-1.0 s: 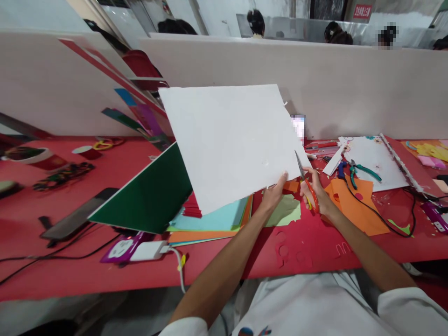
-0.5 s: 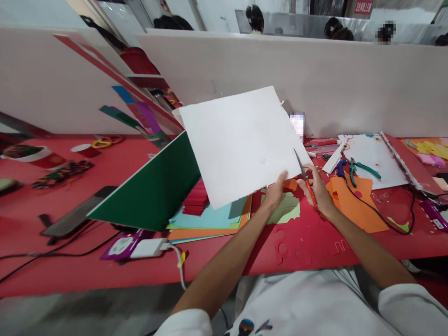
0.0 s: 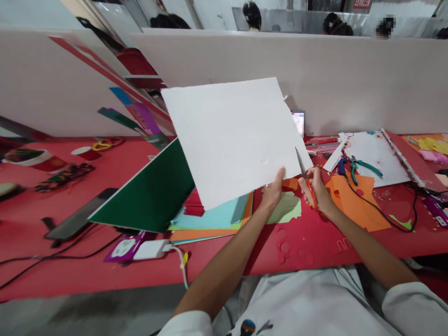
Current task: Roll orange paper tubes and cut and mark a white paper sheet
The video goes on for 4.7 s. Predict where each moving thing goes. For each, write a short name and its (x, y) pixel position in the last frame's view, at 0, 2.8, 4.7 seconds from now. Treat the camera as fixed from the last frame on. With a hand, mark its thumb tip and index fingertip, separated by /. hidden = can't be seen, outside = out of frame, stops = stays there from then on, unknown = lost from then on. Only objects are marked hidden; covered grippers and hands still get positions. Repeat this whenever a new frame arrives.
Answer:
large white paper sheet: (232, 137) (243, 144) (255, 143)
red and yellow handled scissors: (307, 181) (312, 178) (320, 174)
left hand: (282, 169)/(279, 167) (291, 172)/(291, 170) (299, 177)/(297, 169)
right hand: (297, 180)/(307, 177) (304, 172)/(308, 173) (313, 164)/(314, 169)

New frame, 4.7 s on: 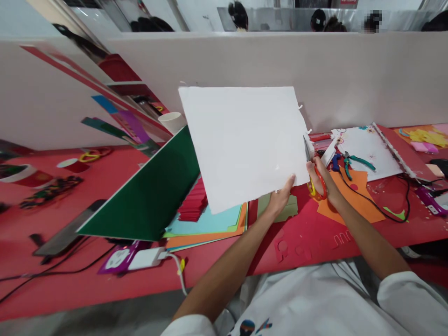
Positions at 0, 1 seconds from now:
large white paper sheet: (246, 144) (254, 149)

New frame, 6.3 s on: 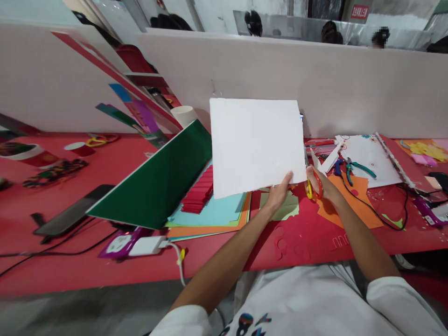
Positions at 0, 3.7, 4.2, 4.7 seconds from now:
large white paper sheet: (257, 146) (270, 158) (267, 163) (271, 160)
red and yellow handled scissors: (313, 177) (323, 174) (319, 172) hidden
left hand: (291, 171)/(290, 169) (303, 180)/(302, 179) (303, 181)/(300, 177) (303, 182)/(303, 180)
right hand: (306, 166)/(307, 178) (318, 157)/(303, 170) (311, 157)/(307, 176) unknown

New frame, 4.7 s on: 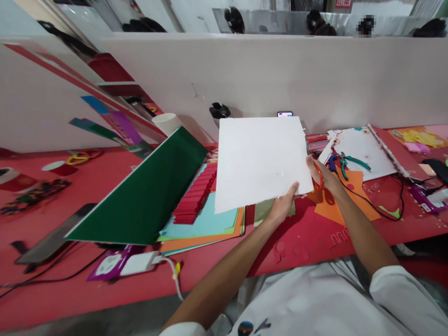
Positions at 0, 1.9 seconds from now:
left hand: (298, 181)/(298, 179) (301, 185)/(305, 190)

